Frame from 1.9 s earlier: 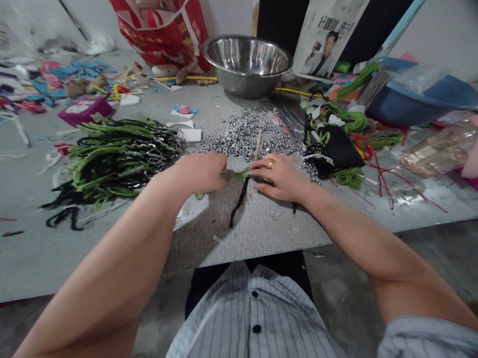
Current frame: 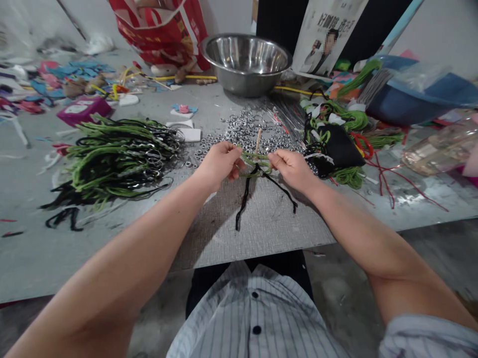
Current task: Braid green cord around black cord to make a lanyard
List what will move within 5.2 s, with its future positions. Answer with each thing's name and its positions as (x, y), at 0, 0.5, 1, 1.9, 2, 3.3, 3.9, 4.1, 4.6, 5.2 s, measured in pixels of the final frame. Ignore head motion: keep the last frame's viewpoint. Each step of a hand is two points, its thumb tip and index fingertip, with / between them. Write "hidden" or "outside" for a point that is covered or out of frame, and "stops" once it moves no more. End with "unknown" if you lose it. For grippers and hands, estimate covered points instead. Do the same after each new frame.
green cord: (255, 161) (259, 164) (266, 166) (266, 171) (266, 171) (258, 164) (260, 164) (261, 164) (261, 165) (267, 168)
left hand: (240, 150)/(239, 154) (256, 172)/(270, 158) (257, 166)/(260, 171) (258, 166)/(260, 172) (257, 167)/(259, 172) (254, 173)/(255, 176) (254, 172)/(253, 177) (254, 172)/(253, 177) (258, 176)/(257, 173) (257, 178)/(257, 175)
right hand: (266, 154)/(274, 169) (260, 161)/(270, 175) (267, 153)/(275, 169) (262, 160)/(269, 170) (262, 162)/(268, 171) (262, 176)/(260, 175) (263, 173)/(263, 176) (264, 174)/(264, 176) (266, 173)/(266, 175) (289, 156)/(291, 157)

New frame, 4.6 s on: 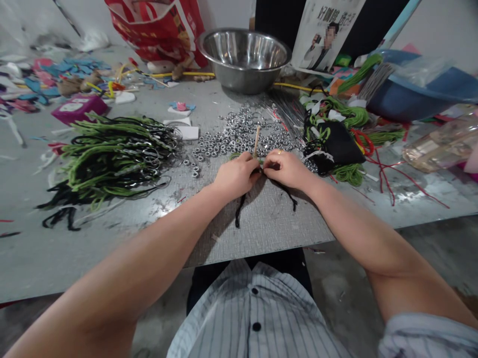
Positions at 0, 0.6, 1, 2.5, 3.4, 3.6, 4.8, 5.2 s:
left hand: (257, 174)/(256, 171) (256, 176)/(256, 173) (256, 177)/(255, 173) (253, 177)/(255, 173) (254, 175)/(256, 173) (253, 173)/(255, 172) (264, 180)/(256, 169) (270, 197)/(261, 163)
right hand: (266, 171)/(266, 173) (288, 154)/(290, 155) (295, 151)/(296, 152) (267, 198)/(264, 199) (263, 173)/(258, 175) (261, 177)/(261, 178) (269, 165)/(267, 166) (271, 155)/(269, 160)

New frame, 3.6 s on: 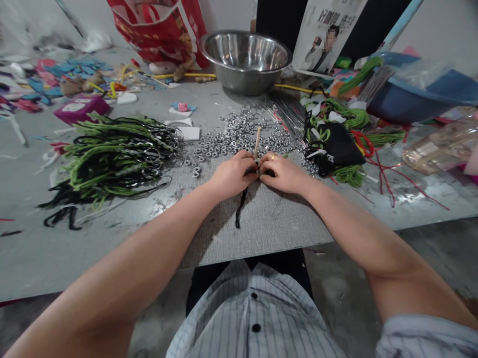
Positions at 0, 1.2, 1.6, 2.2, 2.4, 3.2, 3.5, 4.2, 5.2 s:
left hand: (254, 174)/(255, 173) (265, 181)/(257, 169) (270, 197)/(261, 163) (251, 164)/(253, 157) (242, 159)/(248, 159) (259, 158)/(259, 162) (250, 152)/(251, 158) (250, 169)/(255, 169) (252, 176)/(255, 174)
right hand: (261, 177)/(261, 179) (269, 166)/(267, 167) (271, 156)/(269, 161) (268, 161)/(260, 163) (247, 199)/(239, 196) (256, 158)/(260, 161) (258, 161)/(256, 162) (257, 178)/(256, 175) (260, 176)/(258, 173)

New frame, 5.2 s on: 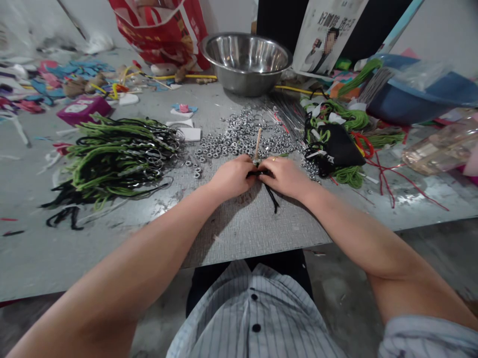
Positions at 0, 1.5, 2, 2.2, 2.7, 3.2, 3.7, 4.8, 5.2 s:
left hand: (253, 177)/(256, 175) (242, 170)/(244, 173) (241, 166)/(248, 163) (248, 173)/(256, 164) (263, 183)/(255, 158) (261, 185)/(243, 159) (255, 183)/(237, 159) (252, 176)/(258, 175) (253, 179)/(255, 179)
right hand: (260, 176)/(258, 174) (264, 194)/(284, 199) (264, 194)/(258, 193) (267, 196)/(259, 192) (265, 177)/(257, 163) (262, 181)/(272, 161) (263, 182)/(280, 162) (267, 179)/(260, 174) (266, 183)/(259, 178)

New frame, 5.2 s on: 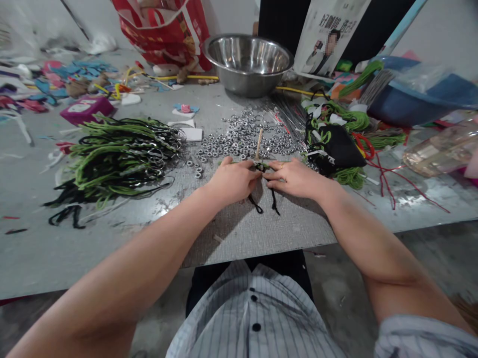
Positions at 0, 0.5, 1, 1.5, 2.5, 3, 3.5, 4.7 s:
left hand: (254, 180)/(256, 180) (252, 190)/(255, 187) (250, 166)/(248, 168) (245, 168)/(245, 171) (251, 170)/(247, 163) (251, 169)/(250, 170) (252, 172)/(249, 173) (249, 168)/(246, 172)
right hand: (267, 184)/(260, 179) (270, 189)/(266, 187) (271, 167)/(264, 164) (270, 165)/(268, 170) (268, 166)/(265, 164) (266, 167)/(266, 170) (263, 172)/(264, 170) (269, 167)/(268, 169)

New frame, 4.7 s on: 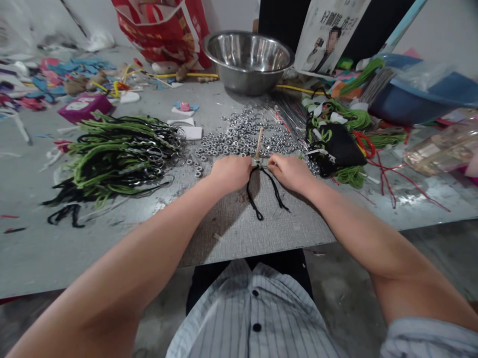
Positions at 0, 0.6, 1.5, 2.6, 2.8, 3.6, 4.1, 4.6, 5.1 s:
left hand: (249, 167)/(246, 171) (251, 171)/(245, 172) (245, 163)/(237, 170) (246, 169)/(252, 168) (246, 169)/(251, 169) (248, 175)/(253, 179) (248, 173)/(251, 178) (230, 155)/(238, 158) (220, 166)/(210, 169)
right hand: (269, 166)/(268, 168) (265, 171)/(267, 171) (271, 161)/(273, 166) (277, 153)/(275, 160) (272, 153)/(269, 159) (257, 175)/(257, 177) (255, 173)/(257, 175) (288, 157)/(284, 157) (290, 149)/(286, 154)

